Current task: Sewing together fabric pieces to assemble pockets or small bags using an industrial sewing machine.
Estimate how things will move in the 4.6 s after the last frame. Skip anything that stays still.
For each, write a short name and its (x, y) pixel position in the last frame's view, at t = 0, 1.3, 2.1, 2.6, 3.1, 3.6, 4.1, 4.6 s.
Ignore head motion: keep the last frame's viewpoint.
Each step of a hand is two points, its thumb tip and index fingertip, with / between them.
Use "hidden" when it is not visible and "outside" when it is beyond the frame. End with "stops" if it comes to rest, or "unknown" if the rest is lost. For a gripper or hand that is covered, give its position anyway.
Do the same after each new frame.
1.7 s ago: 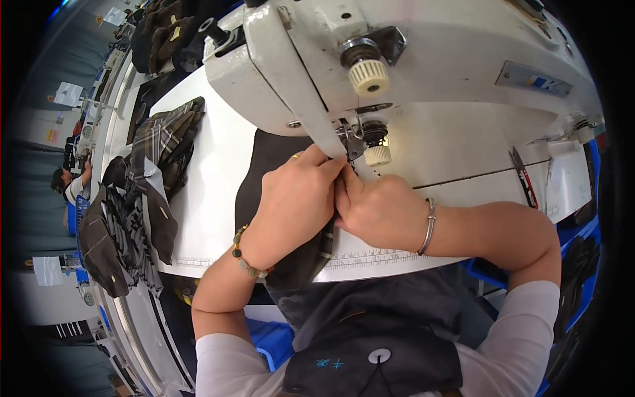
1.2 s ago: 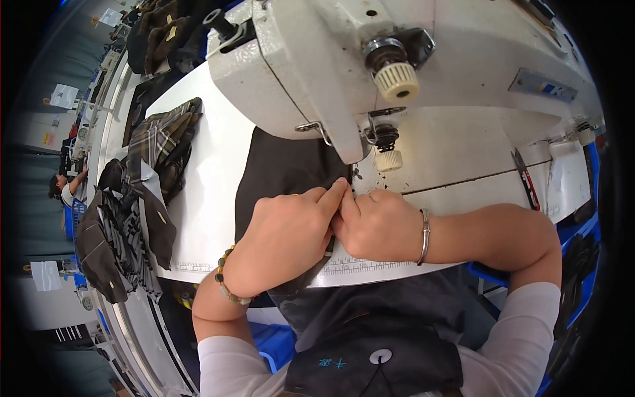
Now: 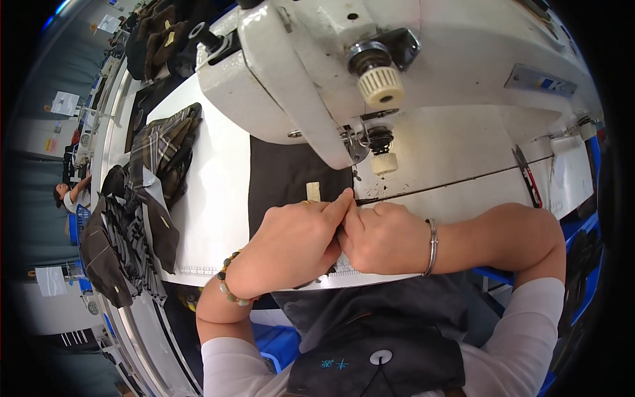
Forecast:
dark brown sewn fabric pouch: (293, 184) (286, 167) (278, 163) (268, 149) (267, 145) (267, 143) (271, 152) (263, 146)
left hand: (332, 242)/(347, 192) (330, 235)/(348, 197) (323, 205)/(346, 183) (317, 177)/(332, 162) (333, 172)/(336, 164) (327, 171)/(333, 160) (334, 193)/(341, 175) (332, 178)/(341, 160)
right hand: (358, 238)/(358, 222) (362, 224)/(361, 205) (357, 235)/(353, 215) (361, 207)/(351, 187) (364, 213)/(353, 192) (353, 224)/(341, 203) (356, 223)/(343, 206) (355, 211)/(342, 194)

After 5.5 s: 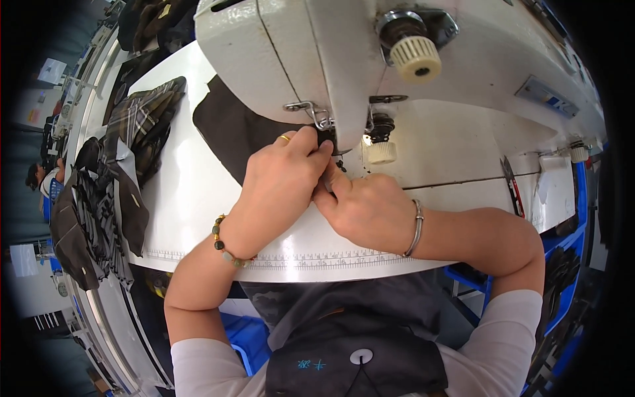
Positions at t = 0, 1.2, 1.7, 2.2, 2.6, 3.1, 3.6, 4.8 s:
dark brown sewn fabric pouch: (241, 134) (228, 145) (282, 247) (287, 246) (290, 242) (293, 239) (276, 243) (232, 145)
left hand: (316, 166)/(321, 153) (308, 155)/(312, 145) (265, 209)/(243, 191) (284, 188)/(276, 175) (283, 192)/(282, 181) (300, 196)/(300, 185) (291, 199)/(296, 195) (316, 144)/(316, 130)
right hand: (337, 203)/(326, 184) (335, 194)/(332, 179) (337, 186)/(330, 176) (320, 191)/(324, 173) (320, 204)/(329, 177) (319, 197)/(330, 190) (325, 183)/(324, 180) (338, 175)/(343, 169)

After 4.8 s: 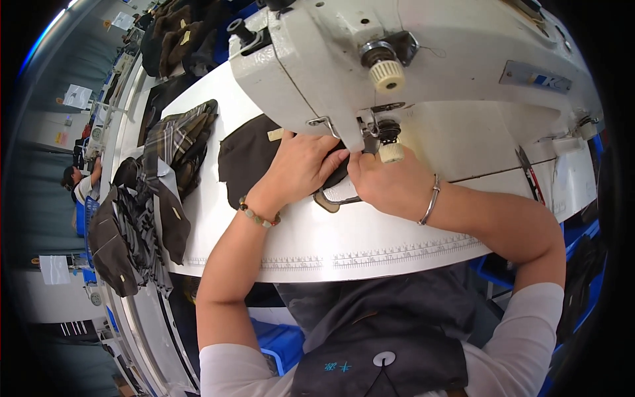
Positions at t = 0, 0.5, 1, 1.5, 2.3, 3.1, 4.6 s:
dark brown sewn fabric pouch: (266, 159) (267, 161) (266, 147) (263, 146) (300, 191) (309, 202) (313, 186)
left hand: (343, 153)/(341, 140) (346, 153)/(337, 146) (343, 170)/(349, 158) (341, 159)/(347, 148) (349, 208)/(346, 169) (333, 281)/(332, 271) (361, 235)/(367, 204)
right hand: (365, 180)/(369, 174) (371, 179)/(375, 175) (367, 190)/(357, 172) (378, 190)/(357, 168) (372, 191)/(375, 190) (361, 271)/(363, 261) (371, 273)/(370, 255)

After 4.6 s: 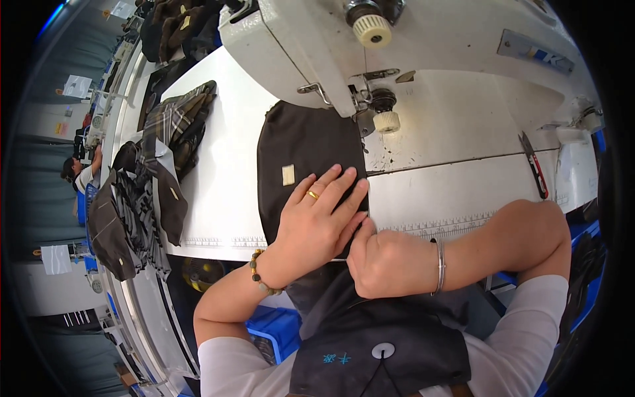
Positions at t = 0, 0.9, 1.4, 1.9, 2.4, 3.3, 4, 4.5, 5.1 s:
dark brown sewn fabric pouch: (310, 164) (300, 140) (283, 123) (276, 129) (281, 145) (278, 155) hidden (574, 296) (580, 304)
left hand: (358, 215)/(365, 183) (345, 183)/(356, 160) (338, 143)/(341, 132) (340, 146)/(341, 135) (356, 168)/(348, 141) (341, 164)/(335, 143) (352, 242)/(353, 224) (337, 222)/(332, 206) (330, 229)/(330, 210)
right hand: (368, 255)/(367, 236) (369, 202)/(368, 180) (370, 206)/(374, 185) (371, 205)/(375, 186) (376, 229)/(372, 202) (343, 224)/(347, 216) (570, 300)/(579, 284) (563, 282)/(568, 285) (587, 184)/(584, 183)

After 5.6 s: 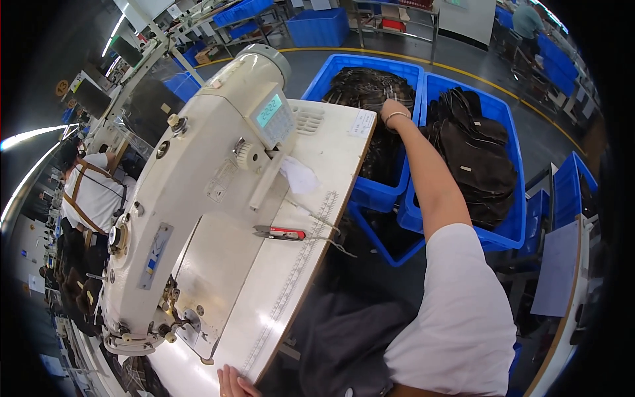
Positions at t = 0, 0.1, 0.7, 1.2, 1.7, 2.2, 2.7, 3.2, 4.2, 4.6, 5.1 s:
plaid fabric piece: (367, 91) (368, 91) (247, 293) (236, 394) (220, 363) (221, 376) (253, 382) (235, 373) (244, 385) outside (195, 376)
dark brown fabric piece with gray backing: outside outside outside outside outside outside outside outside outside outside (224, 396)
left hand: (237, 378)/(232, 369) (238, 375)/(232, 367) (243, 382)/(243, 360) (245, 382)/(241, 361) (184, 373)/(187, 368) (196, 382)/(184, 372) (223, 365)/(219, 357) outside unknown
right hand: (384, 111)/(386, 112) (387, 93)/(390, 94) (294, 280)/(304, 269) outside (210, 333)/(214, 325) (228, 355)/(235, 344) (234, 346)/(222, 348) (212, 339)/(217, 334) (247, 361)/(248, 373) (205, 377)/(199, 387) outside

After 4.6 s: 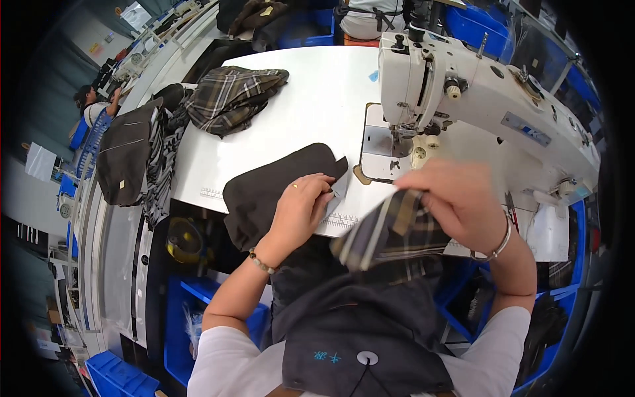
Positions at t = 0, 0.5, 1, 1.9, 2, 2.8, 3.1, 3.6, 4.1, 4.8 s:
plaid fabric piece: (397, 233) (393, 182) (375, 217) (398, 183) (401, 189) (389, 164) (401, 177) (393, 170) (395, 168) (398, 177)
dark brown fabric piece with gray backing: (278, 191) (290, 197) (274, 206) (361, 227) (363, 230) (354, 203) (358, 210) (364, 203) (370, 204) (369, 204)
left hand: (329, 196)/(326, 190) (287, 184)/(271, 153) (263, 196)/(246, 184) (337, 227)/(342, 216) (340, 229)/(345, 221) (329, 192)/(333, 186) (375, 175)/(374, 171) (371, 187)/(355, 178) (373, 183)/(354, 179) (379, 184)/(364, 178)
right hand: (421, 204)/(400, 199) (358, 256)/(350, 234) (415, 189)/(434, 180) (397, 174)/(389, 171) (401, 175)/(394, 175) (388, 193)/(397, 183) (395, 185)/(397, 187) (397, 187)/(404, 183) (399, 181)/(410, 182) (395, 186)/(411, 189)

